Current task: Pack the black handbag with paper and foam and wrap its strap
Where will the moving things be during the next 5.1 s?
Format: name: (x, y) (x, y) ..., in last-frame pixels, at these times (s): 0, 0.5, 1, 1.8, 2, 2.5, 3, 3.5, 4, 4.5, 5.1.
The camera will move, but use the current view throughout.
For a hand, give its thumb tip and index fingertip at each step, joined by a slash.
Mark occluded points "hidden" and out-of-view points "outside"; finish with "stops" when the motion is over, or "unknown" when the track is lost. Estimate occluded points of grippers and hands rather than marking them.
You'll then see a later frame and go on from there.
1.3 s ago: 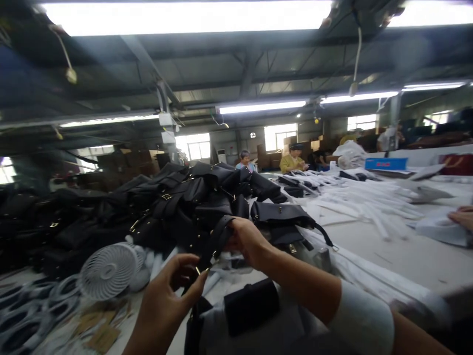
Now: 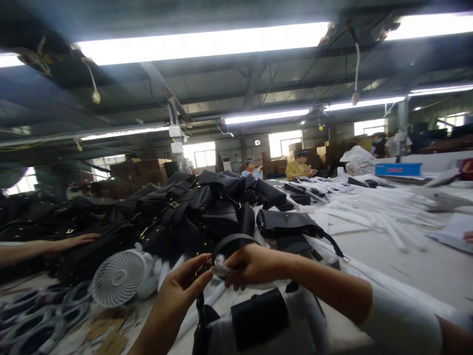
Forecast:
black handbag with buckled strap: (260, 323) (259, 320) (254, 312) (262, 325) (258, 321) (259, 314) (257, 316) (255, 320) (251, 319) (235, 342) (252, 324)
translucent white strap sleeve: (222, 268) (243, 275) (291, 227) (190, 243) (243, 242) (235, 240) (250, 249) (242, 249) (260, 252) (239, 286) (239, 286)
left hand: (213, 269)/(209, 256) (176, 266)/(175, 256) (162, 273)/(161, 264) (245, 241)/(244, 234) (234, 240)/(239, 235) (180, 232)/(188, 222) (145, 217)/(150, 209) (119, 211)/(132, 203) (112, 216)/(130, 205) (154, 197)/(179, 184) (235, 295)/(239, 281)
right hand: (228, 290)/(219, 279) (257, 284)/(255, 287) (277, 204)/(270, 201) (183, 259)/(176, 220) (228, 223)/(224, 219) (285, 257)/(290, 265) (301, 272)/(282, 255) (251, 256)/(251, 259) (272, 249)/(265, 247) (167, 211)/(175, 226) (240, 238)/(248, 255)

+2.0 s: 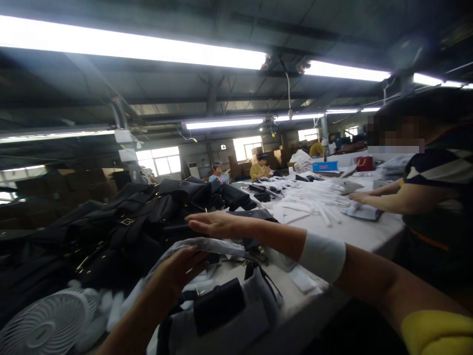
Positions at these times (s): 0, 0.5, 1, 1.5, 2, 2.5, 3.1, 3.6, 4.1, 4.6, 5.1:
black handbag with buckled strap: (220, 316) (222, 310) (219, 312) (216, 316) (212, 316) (187, 337) (216, 321) (214, 305) (202, 314) (197, 319) (203, 320)
translucent white strap sleeve: (203, 246) (197, 246) (212, 251) (204, 253) (221, 252) (212, 283) stops
left hand: (194, 247)/(200, 240) (133, 252)/(143, 239) (80, 244)/(88, 233) (35, 243)/(56, 229) (23, 251)/(54, 232) (88, 217)/(125, 198) (201, 301)/(205, 287) (176, 268)/(177, 257) (149, 269)/(160, 260) (170, 274)/(174, 260) (185, 272)/(185, 260)
right hand: (185, 230)/(184, 227) (242, 250)/(248, 257) (256, 260)/(243, 250) (212, 257)/(214, 260) (231, 247)/(227, 246) (106, 230)/(120, 245) (199, 243)/(209, 257) (215, 252)/(221, 269) (192, 272)/(201, 288) (171, 262)/(176, 277) (173, 213)/(168, 227)

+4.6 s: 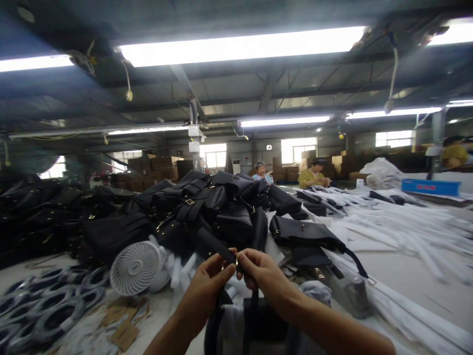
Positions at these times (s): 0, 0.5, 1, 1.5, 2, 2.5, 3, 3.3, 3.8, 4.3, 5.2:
black handbag with buckled strap: (260, 325) (271, 333) (270, 323) (269, 320) (261, 325) (258, 325) (257, 314) (254, 314) (252, 318) (253, 320) (258, 320)
left hand: (234, 264)/(235, 251) (246, 268)/(243, 254) (247, 273)/(246, 255) (245, 273)/(241, 257) (231, 264)/(238, 259) (236, 266)/(241, 265) (246, 275)/(247, 272) (246, 271)/(247, 270) (243, 268)/(245, 267) (245, 271)/(243, 271) (242, 266)/(241, 266)
right hand: (237, 253)/(236, 268) (247, 205)/(238, 217) (257, 242)/(251, 249) (272, 234)/(268, 239) (269, 230)/(265, 233) (266, 236)/(263, 238) (279, 234)/(283, 237) (266, 238)/(269, 232) (256, 247)/(253, 246) (246, 254)/(246, 251) (226, 221)/(223, 216)

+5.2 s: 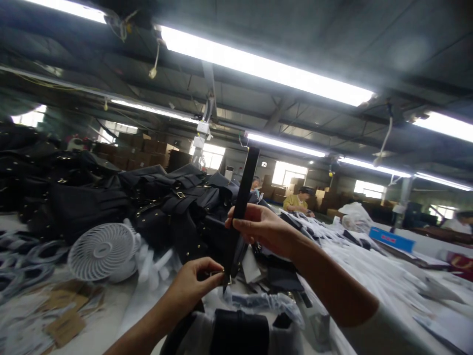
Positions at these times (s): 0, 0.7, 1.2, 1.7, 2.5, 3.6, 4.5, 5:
black handbag with buckled strap: (241, 333) (244, 337) (243, 335) (245, 338) (236, 336) (224, 333) (237, 333) (233, 335)
left hand: (229, 274)/(226, 274) (218, 286)/(218, 273) (211, 274)/(212, 261) (219, 276)/(214, 258) unknown
right hand: (234, 225)/(228, 218) (252, 238)/(251, 252) (252, 281)/(261, 296) (215, 301)/(215, 261) (226, 280)/(220, 267) (213, 265)/(219, 274) (220, 293)/(224, 304) (207, 306)/(199, 298)

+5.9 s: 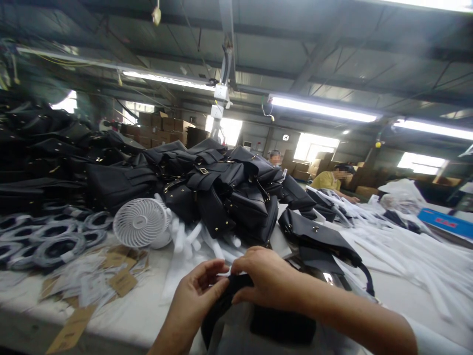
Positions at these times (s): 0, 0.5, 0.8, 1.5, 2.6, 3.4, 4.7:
black handbag with buckled strap: (281, 329) (282, 330) (279, 327) (276, 349) (291, 322) (275, 317) (278, 306)
left hand: (230, 277)/(224, 263) (172, 296)/(167, 277) (155, 317)/(152, 301) (192, 260)/(187, 247) (222, 283)/(225, 279) (221, 283)/(225, 279) (227, 284)/(224, 280)
right hand: (236, 307)/(232, 278) (238, 295)/(240, 282) (240, 296)/(237, 278) (214, 271)/(214, 282) (232, 302)/(235, 287) (230, 291)/(234, 295) (233, 290)/(233, 282)

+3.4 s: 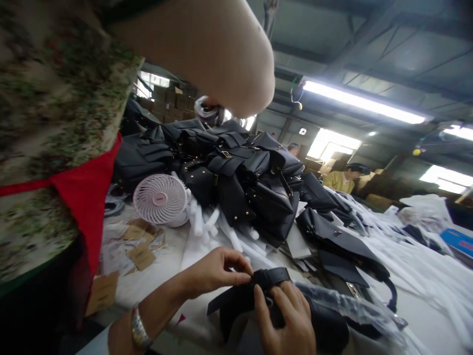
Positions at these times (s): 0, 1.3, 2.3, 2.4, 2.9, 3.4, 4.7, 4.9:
black handbag with buckled strap: (319, 333) (316, 318) (340, 346) (335, 342) (384, 352) (371, 348) (349, 342) (351, 347)
translucent white strap sleeve: (347, 306) (347, 306) (331, 296) (321, 293) (327, 255) (336, 254) (316, 255) (323, 264)
left hand: (252, 281)/(254, 277) (257, 282)/(251, 276) (319, 284)/(302, 280) (326, 291)/(308, 278) (324, 257)/(310, 224) (316, 240)/(312, 240) (280, 242)/(276, 256) (278, 248)/(270, 270)
right hand: (260, 290)/(261, 294) (259, 288)/(259, 279) (380, 325)/(378, 295) (369, 316)/(362, 287) (403, 286)/(373, 257) (407, 274)/(370, 246) (384, 295)/(358, 260) (396, 299)/(368, 271)

